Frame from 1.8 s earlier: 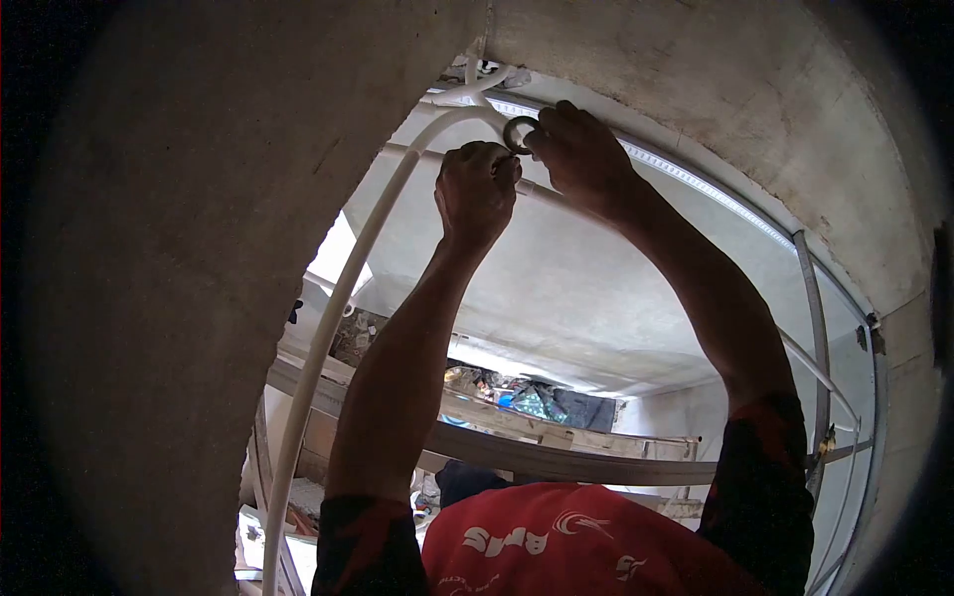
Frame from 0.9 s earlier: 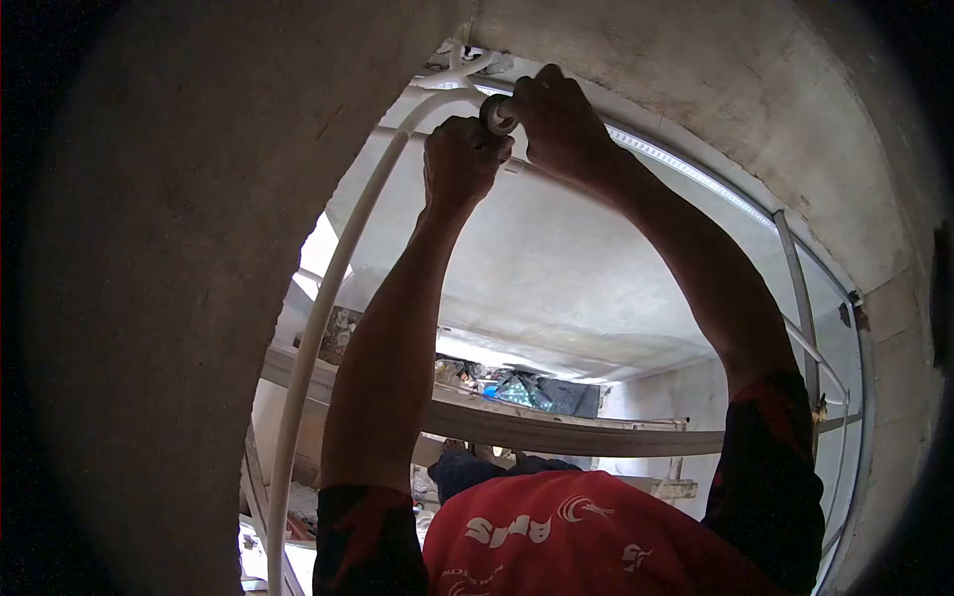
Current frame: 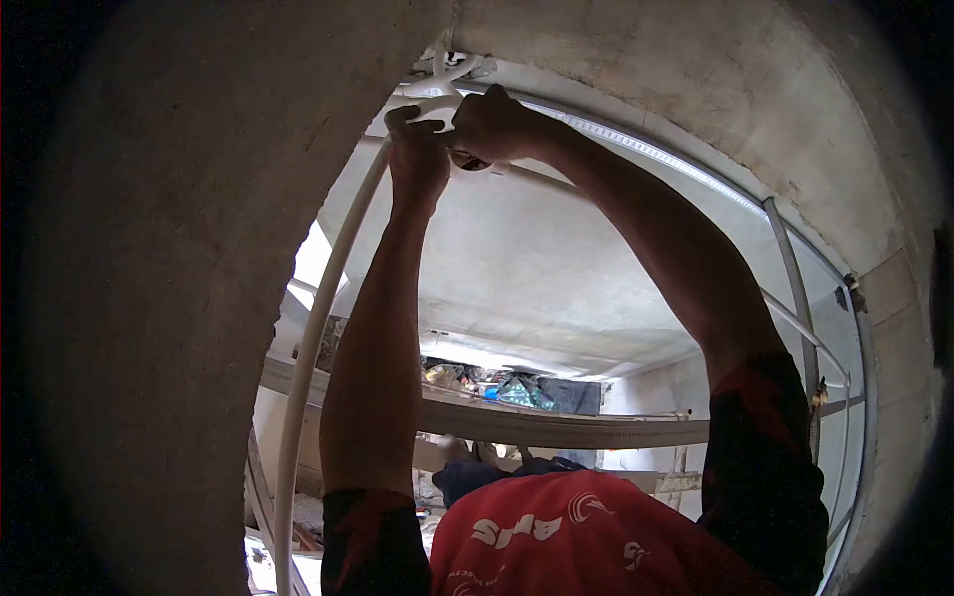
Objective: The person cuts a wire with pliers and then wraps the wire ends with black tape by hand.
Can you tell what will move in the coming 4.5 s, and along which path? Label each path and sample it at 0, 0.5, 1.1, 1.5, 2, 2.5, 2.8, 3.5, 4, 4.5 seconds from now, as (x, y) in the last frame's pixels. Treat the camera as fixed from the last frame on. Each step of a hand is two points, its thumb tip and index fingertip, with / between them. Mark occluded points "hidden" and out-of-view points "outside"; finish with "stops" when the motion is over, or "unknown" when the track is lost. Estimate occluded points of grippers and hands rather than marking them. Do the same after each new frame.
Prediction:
roll of black electrical tape: (470, 156) (487, 113) (462, 154) (470, 124) (484, 110) (542, 160) (594, 212) (634, 273) (626, 271) (628, 267)
left hand: (443, 124)/(430, 113) (490, 133)/(478, 131) (444, 120)/(443, 114) (459, 129)/(450, 122) (488, 142)/(477, 132) (485, 135)/(481, 131) (564, 166)/(557, 142) (623, 248)/(623, 245) (611, 254)/(610, 257) (609, 252)/(603, 256)
right hand: (451, 142)/(473, 135) (514, 124)/(512, 114) (464, 163)/(471, 156) (480, 126)/(479, 126) (507, 105)/(484, 100) (558, 160)/(553, 147) (605, 221)/(602, 218) (644, 281)/(642, 274) (639, 277)/(635, 271) (650, 267)/(638, 268)

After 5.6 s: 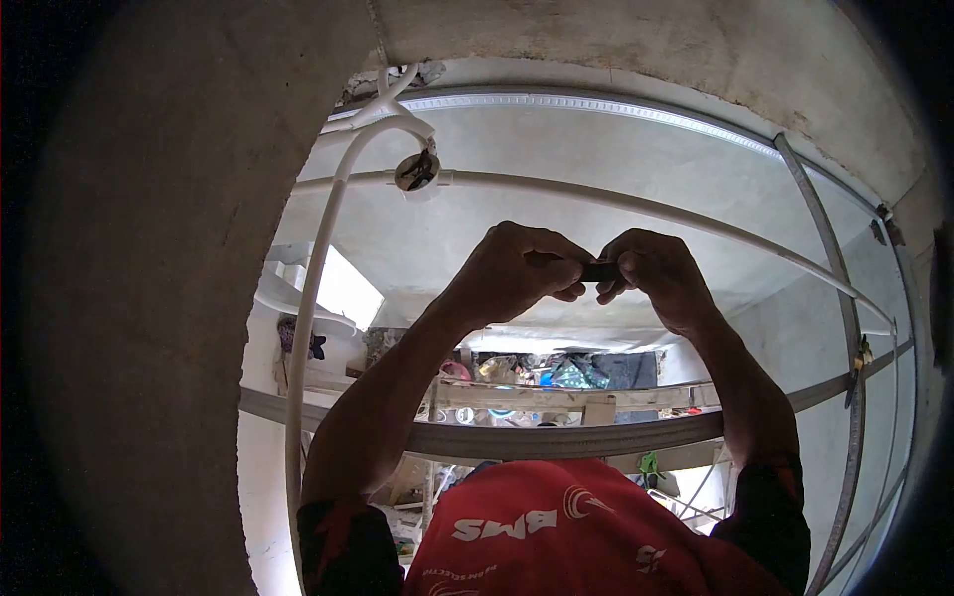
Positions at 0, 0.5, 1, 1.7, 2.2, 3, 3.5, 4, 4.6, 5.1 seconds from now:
roll of black electrical tape: (599, 271) (592, 267) (600, 250) (593, 256) (593, 257) (594, 247) (587, 250) (598, 237) (574, 256) (502, 166)
left hand: (573, 266)/(580, 259) (567, 255)/(580, 244) (576, 238)/(578, 234) (564, 249)/(560, 250) (563, 248)/(556, 252) (570, 225)/(571, 236) (555, 226)/(555, 239) (541, 203)/(544, 215) (555, 217)/(553, 228) (431, 143)/(429, 146)
right hand: (619, 252)/(606, 266) (615, 252)/(604, 257) (615, 252)/(605, 241) (608, 260)/(605, 248) (606, 264)/(607, 251) (607, 253)/(603, 238) (603, 255)/(603, 248) (616, 243)/(606, 231) (588, 260)/(569, 238) (508, 177)/(508, 158)

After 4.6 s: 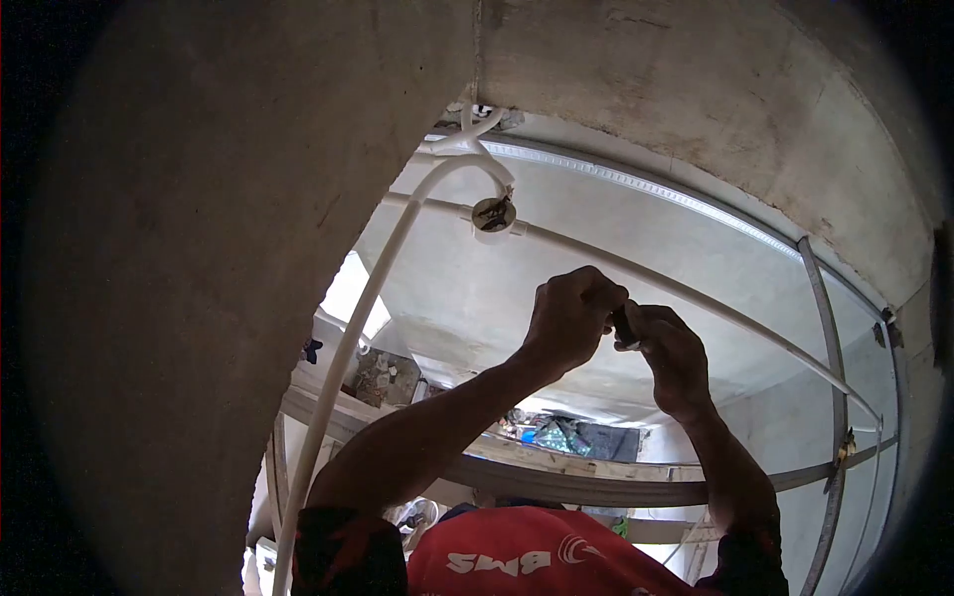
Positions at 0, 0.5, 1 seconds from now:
roll of black electrical tape: (628, 326) (583, 233) (539, 229)
left hand: (620, 289)/(613, 298) (522, 194)/(518, 196) (489, 204)/(491, 201)
right hand: (641, 332)/(626, 309) (588, 245)/(590, 228) (545, 236)/(537, 219)

